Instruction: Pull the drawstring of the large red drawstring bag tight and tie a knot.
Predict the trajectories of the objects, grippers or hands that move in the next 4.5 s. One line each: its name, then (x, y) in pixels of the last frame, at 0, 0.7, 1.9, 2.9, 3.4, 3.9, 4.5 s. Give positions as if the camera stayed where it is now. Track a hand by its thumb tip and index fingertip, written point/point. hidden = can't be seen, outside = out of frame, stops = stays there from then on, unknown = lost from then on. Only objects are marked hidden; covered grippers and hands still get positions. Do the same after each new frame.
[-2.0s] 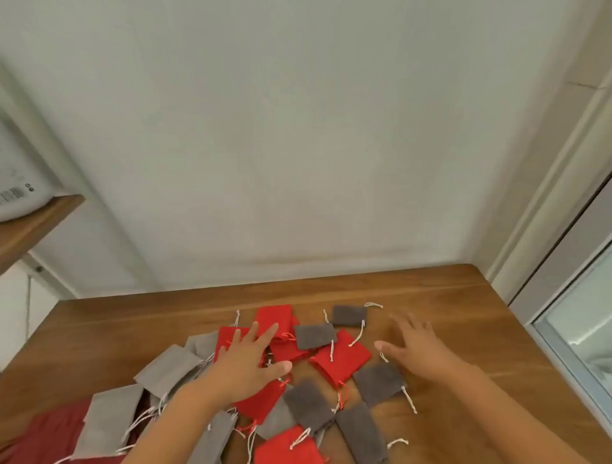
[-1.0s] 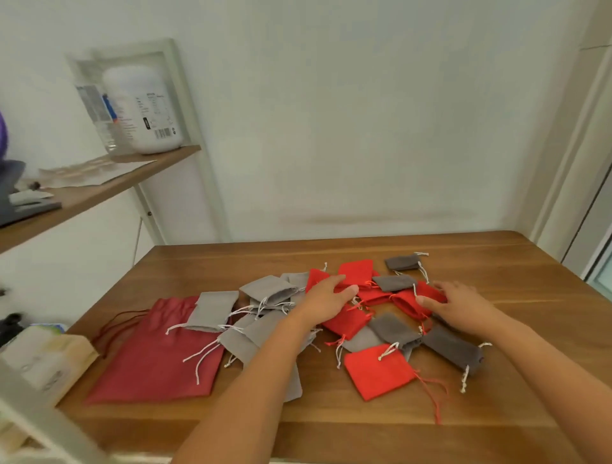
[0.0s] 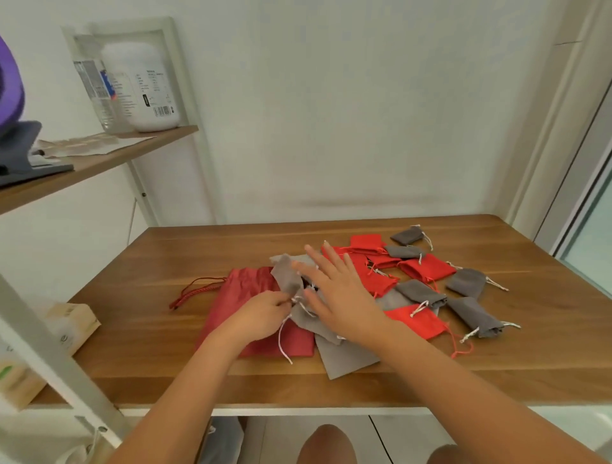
large dark red satin drawstring bag: (244, 304) (246, 330) (313, 185) (353, 240) (351, 202) (359, 277) (363, 286)
light gray drawstring pouch: (286, 276) (324, 286) stops
left hand: (288, 302)/(296, 311) (224, 308)/(213, 317) (305, 136)/(314, 125) (300, 183)/(313, 194) (286, 159)/(286, 170) (282, 287)/(289, 296) (266, 304)/(273, 302)
right hand: (304, 289)/(291, 262) (333, 310)/(330, 293) (392, 179)/(354, 212) (410, 194)/(398, 203) (438, 167)/(427, 171) (453, 291)/(451, 302) (479, 287)/(471, 286)

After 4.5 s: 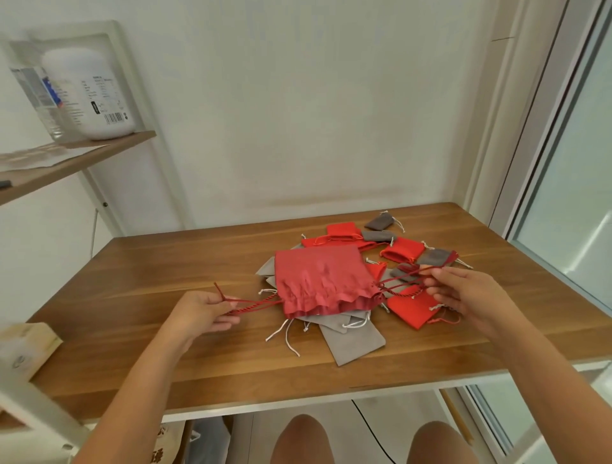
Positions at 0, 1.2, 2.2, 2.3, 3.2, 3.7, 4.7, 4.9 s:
large dark red satin drawstring bag: (323, 280) (334, 268) (341, 273) (341, 275) (340, 272) (340, 270) (340, 277) (342, 278)
left hand: (233, 306)/(239, 304) (213, 266)/(215, 264) (270, 297)/(258, 302) (282, 294)/(277, 322) (283, 301)/(291, 325) (263, 308)/(251, 319) (281, 254)/(285, 253) (293, 254)/(299, 252)
right hand: (431, 272)/(424, 272) (468, 254)/(467, 249) (436, 241)/(458, 236) (432, 247)/(468, 229) (349, 299)/(346, 298) (348, 293)/(351, 291) (378, 310)/(371, 300) (367, 309)/(381, 307)

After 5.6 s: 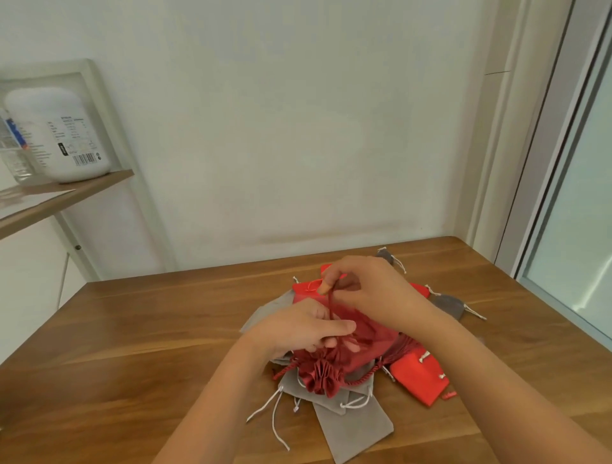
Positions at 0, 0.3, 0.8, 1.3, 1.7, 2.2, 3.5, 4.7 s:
large dark red satin drawstring bag: (356, 349) (348, 333) (337, 340) (342, 357) (345, 355) (344, 354) (350, 339) (343, 348)
left hand: (355, 323)/(352, 347) (332, 298)/(343, 320) (326, 330)/(334, 331) (327, 351)/(329, 334) (324, 335)/(324, 327) (327, 326)/(327, 325) (283, 306)/(306, 310) (263, 362)/(272, 330)
right hand: (340, 292)/(320, 285) (339, 273)/(331, 267) (347, 324)/(341, 328) (328, 353)/(322, 338) (330, 336)/(323, 340) (332, 346)/(330, 327) (388, 284)/(402, 306) (389, 330)/(384, 315)

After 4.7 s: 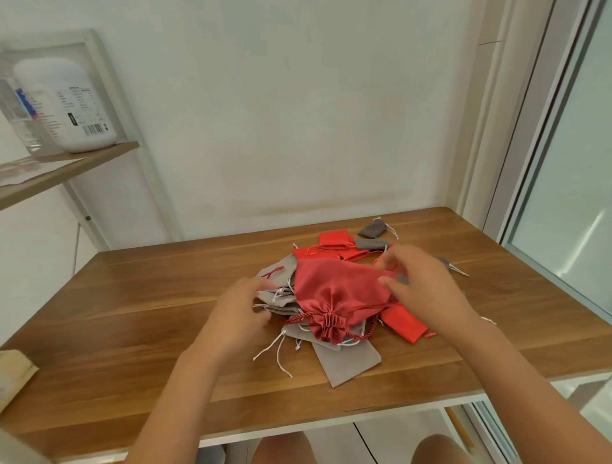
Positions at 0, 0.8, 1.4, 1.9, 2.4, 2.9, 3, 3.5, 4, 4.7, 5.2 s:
large dark red satin drawstring bag: (338, 295) (334, 291) (331, 284) (350, 291) (343, 304) (344, 312) (347, 316) (342, 311) (339, 314) (347, 298) (346, 301)
left hand: (267, 309)/(276, 283) (306, 332)/(300, 322) (310, 295)/(307, 317) (324, 279)/(333, 297) (331, 285)/(338, 304) (355, 317)/(359, 317) (352, 309)/(358, 319) (339, 306)/(342, 322) (336, 287)/(334, 308) (337, 291)/(346, 309) (335, 312)/(339, 303)
right hand: (379, 278)/(375, 265) (348, 306)/(335, 304) (333, 303)/(331, 298) (336, 330)/(366, 326) (342, 295)/(330, 292) (334, 291)/(331, 295) (335, 295)/(327, 299) (338, 286)/(349, 289) (338, 305)/(350, 291) (330, 322)/(332, 317) (337, 311)/(337, 322)

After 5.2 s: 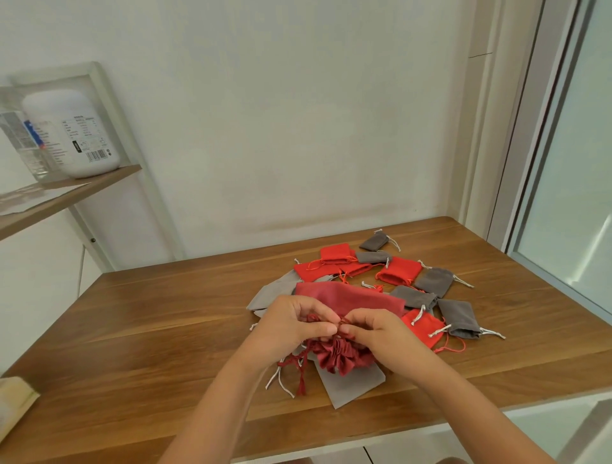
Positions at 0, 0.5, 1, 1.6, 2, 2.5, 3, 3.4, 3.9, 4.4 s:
large dark red satin drawstring bag: (346, 319) (344, 317) (341, 312) (337, 312) (343, 323) (341, 326) (337, 329) (338, 331) (328, 333) (331, 330)
left hand: (335, 330)/(339, 321) (329, 323)/(327, 317) (335, 320)/(314, 308) (335, 328)/(321, 332) (300, 342)/(293, 346) (289, 358)/(278, 362) (281, 350)/(282, 349) (279, 334)/(270, 357) (271, 330)/(273, 343) (281, 347)/(283, 359)
right hand: (338, 329)/(337, 340) (341, 309)/(329, 340) (333, 315)/(335, 325) (337, 319)/(341, 328) (357, 337)/(359, 346) (355, 338)/(357, 348) (366, 351)/(357, 330) (379, 315)/(373, 316) (373, 323)/(358, 313) (360, 313)/(351, 304)

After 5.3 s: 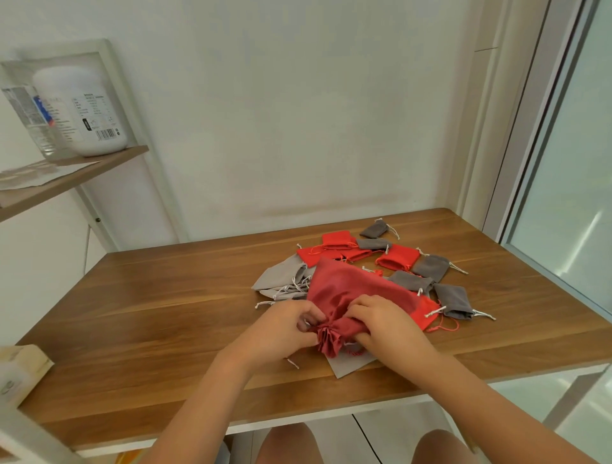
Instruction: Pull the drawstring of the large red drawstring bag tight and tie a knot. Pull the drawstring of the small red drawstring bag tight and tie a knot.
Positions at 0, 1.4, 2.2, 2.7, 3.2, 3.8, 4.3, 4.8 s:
large dark red satin drawstring bag: (346, 295) (217, 250) (212, 256) stops
small red velvet drawstring bag: (314, 255) (314, 255) (339, 252) (336, 214) (297, 248) (300, 243) (309, 254) (300, 252)
left hand: (323, 331)/(329, 311) (255, 255)/(246, 246) (318, 258)/(319, 254) (315, 242)/(323, 260) (293, 238)/(296, 231) (298, 242)/(297, 231) (293, 234)/(299, 227) (264, 229)/(273, 232)
right hand: (348, 327)/(338, 311) (301, 261)/(303, 243) (342, 250)/(343, 259) (340, 206)/(334, 201) (318, 237)/(306, 231) (313, 238)/(311, 257) (324, 232)/(317, 231) (329, 228)/(319, 226)

